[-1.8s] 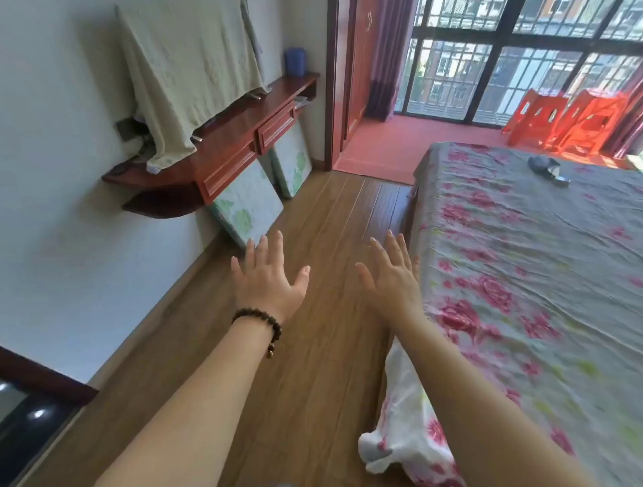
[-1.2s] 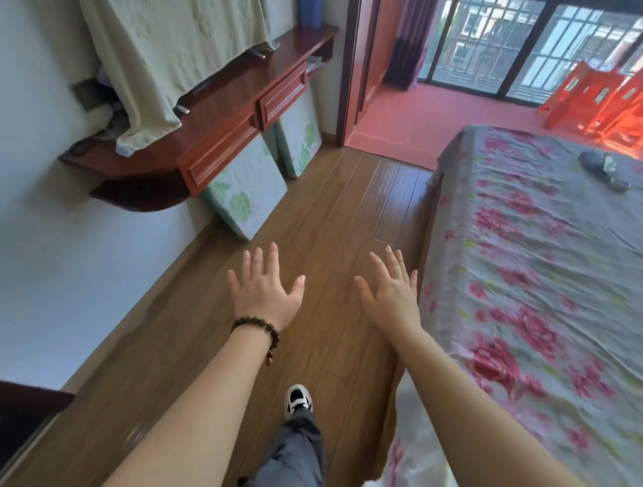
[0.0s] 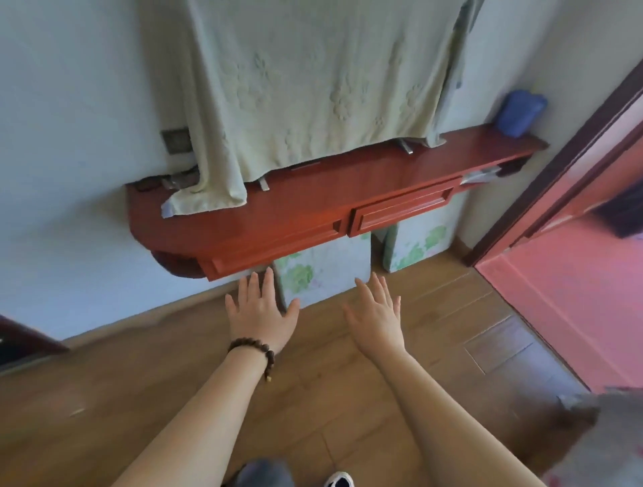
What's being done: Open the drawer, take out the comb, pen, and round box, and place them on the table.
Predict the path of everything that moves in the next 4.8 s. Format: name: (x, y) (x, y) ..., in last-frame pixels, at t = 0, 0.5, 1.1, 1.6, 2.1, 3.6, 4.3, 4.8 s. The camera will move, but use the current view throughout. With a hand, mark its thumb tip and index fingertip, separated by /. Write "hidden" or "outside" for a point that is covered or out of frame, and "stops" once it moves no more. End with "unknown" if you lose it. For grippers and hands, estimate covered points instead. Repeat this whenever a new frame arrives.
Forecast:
red wooden drawer: (279, 248) (279, 248) (279, 248) (282, 258) (288, 265) (304, 276) stops
left hand: (296, 294)/(267, 265) (262, 257)/(232, 242) (279, 256)/(250, 248) (274, 250)/(232, 248) (277, 274)/(240, 264) (288, 306)/(255, 292) (281, 290)/(261, 286) (274, 289)/(272, 291)
right hand: (347, 301)/(357, 275) (307, 246)/(312, 229) (326, 234)/(321, 239) (336, 224)/(316, 240) (352, 241)/(329, 260) (341, 290)/(337, 294) (289, 286)/(295, 267) (294, 279)/(293, 271)

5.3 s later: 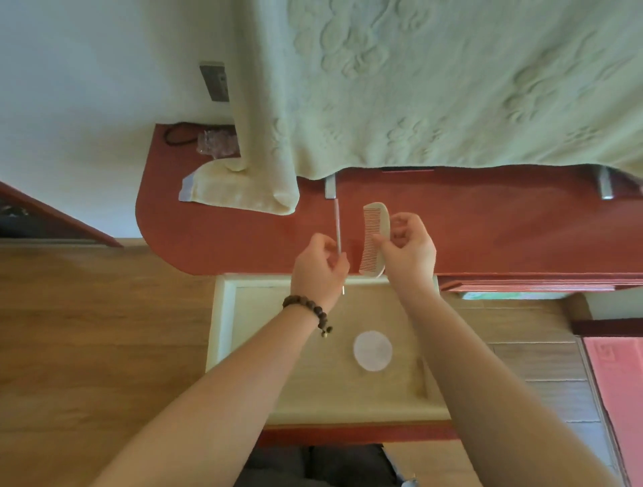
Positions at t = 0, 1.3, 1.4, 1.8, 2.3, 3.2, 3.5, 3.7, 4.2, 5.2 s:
red wooden drawer: (337, 356) (337, 356) (337, 356) (337, 356) (337, 356) (337, 356) (337, 356) (329, 348) (329, 314) (328, 290)
thin white pen: (339, 241) (352, 215) stops
cream comb: (375, 239) (378, 220) stops
round white box: (373, 350) (373, 350) (368, 348) (379, 319) (413, 213) stops
left hand: (343, 253)/(337, 248) (350, 261)/(311, 215) (350, 262)/(310, 216) (351, 260)/(310, 214) (351, 260)/(312, 213) (314, 390)/(270, 343) (308, 463)/(262, 412) (310, 447)/(266, 397) (308, 377)/(269, 332) (318, 305)/(238, 311)
right hand: (375, 234)/(387, 221) (361, 344)/(378, 309) (353, 360)/(369, 313) (366, 333)/(379, 290) (403, 222)/(413, 191) (371, 404)/(397, 354) (355, 459)/(377, 417) (356, 440)/(375, 399) (353, 373)/(372, 336) (353, 309)/(420, 306)

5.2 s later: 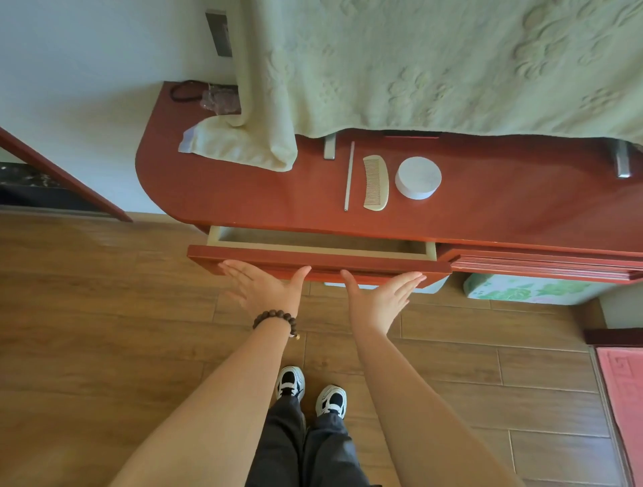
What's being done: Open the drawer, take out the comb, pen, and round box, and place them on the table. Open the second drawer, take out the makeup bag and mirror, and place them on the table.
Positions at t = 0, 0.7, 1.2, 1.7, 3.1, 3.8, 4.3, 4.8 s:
red wooden drawer: (321, 256) (315, 245) (307, 243) stops
red wooden drawer: (543, 265) (543, 265) (543, 265) (543, 265) (543, 265) (531, 271) (532, 293) (537, 309)
left hand: (308, 262)/(227, 262) (295, 252)/(235, 227) (394, 293)/(371, 246) (588, 362)/(554, 298) (548, 297)/(529, 254) (533, 309)/(531, 263) (545, 383)/(541, 333) (553, 444)/(552, 387)
right hand: (343, 269)/(414, 273) (347, 234)/(408, 241) (432, 290)/(487, 273) outside (633, 283)/(589, 288) (642, 289)/(573, 288) outside/(589, 347) outside/(600, 384)

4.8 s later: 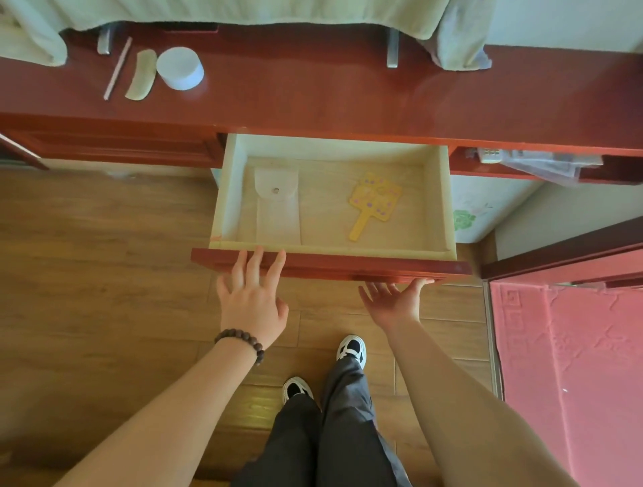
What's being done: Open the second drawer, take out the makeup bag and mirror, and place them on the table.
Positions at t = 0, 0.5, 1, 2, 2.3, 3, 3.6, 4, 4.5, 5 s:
beige makeup bag: (277, 207) (277, 207) (277, 207) (279, 195) (283, 194) (271, 153) (237, 53) (244, 66) (241, 74) (241, 74)
yellow hand mirror: (373, 202) (373, 202) (373, 202) (366, 196) (361, 194) (329, 164) (316, 42) (308, 66) (305, 73) (305, 73)
left hand: (279, 305)/(278, 255) (294, 292)/(277, 242) (308, 212)/(267, 174) (305, 214)/(266, 175) (299, 205)/(265, 170) (284, 173)/(255, 132) (258, 73)/(225, 36) (263, 89)/(235, 59) (269, 91)/(231, 56) (282, 160)/(258, 142)
right hand: (429, 271)/(383, 275) (414, 271)/(377, 275) (353, 199)/(356, 208) (360, 225)/(372, 226) (357, 222)/(363, 227) (349, 185)/(353, 181) (326, 63)/(330, 65) (318, 85)/(326, 87) (301, 92)/(325, 73) (361, 191)/(389, 165)

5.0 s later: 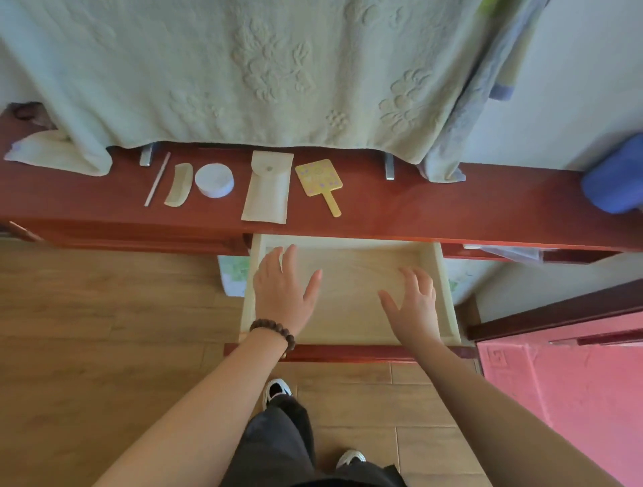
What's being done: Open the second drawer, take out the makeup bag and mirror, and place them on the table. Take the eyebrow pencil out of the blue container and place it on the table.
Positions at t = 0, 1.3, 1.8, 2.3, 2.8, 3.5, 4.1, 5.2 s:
red wooden drawer: (349, 299) (345, 271) (343, 263) (336, 261) (330, 267) stops
blue lid with yellow knob: hidden hidden hidden hidden outside outside outside (635, 143)
left hand: (317, 270)/(292, 250) (337, 291)/(268, 279) (332, 262)/(273, 248) (327, 252)/(274, 237) (406, 239)/(388, 216) outside/(626, 151) outside (637, 137)/(632, 132)
right hand: (381, 291)/(401, 267) (377, 282)/(433, 287) (372, 258)/(424, 257) (380, 252)/(424, 242) (448, 250)/(482, 239) outside outside outside

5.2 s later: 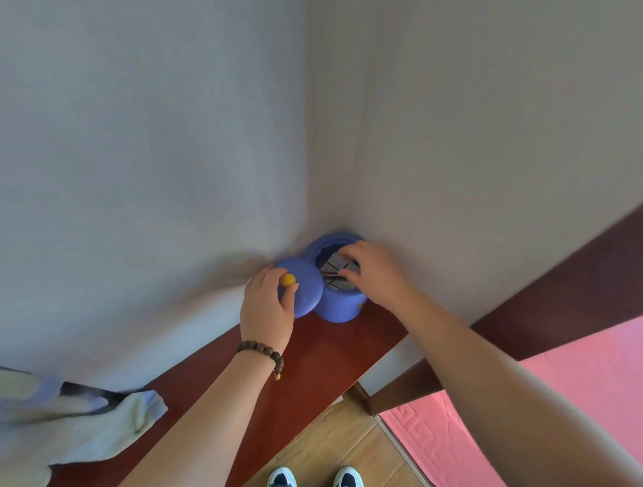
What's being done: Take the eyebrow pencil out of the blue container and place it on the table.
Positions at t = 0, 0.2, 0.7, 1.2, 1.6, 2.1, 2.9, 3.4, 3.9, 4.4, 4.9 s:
blue lid with yellow knob: (295, 286) (289, 290) (280, 297) (288, 289) (306, 274) (345, 262) (344, 263) (344, 263) hidden hidden hidden
black eyebrow pencil: (333, 275) (333, 275) (323, 267) (340, 264) (371, 243) (401, 274) (330, 299) (133, 458) outside outside outside
left hand: (291, 282)/(286, 275) (285, 287)/(282, 281) (278, 295)/(273, 286) (285, 286)/(280, 276) (305, 271)/(301, 262) (347, 256)/(341, 246) (277, 305)/(258, 284) outside outside outside outside
right hand: (341, 271)/(340, 251) (333, 272)/(332, 277) (332, 266)/(326, 264) (340, 260)/(335, 250) (368, 236)/(370, 226) (400, 264)/(400, 253) (324, 285)/(323, 272) (131, 438)/(122, 426) outside outside outside

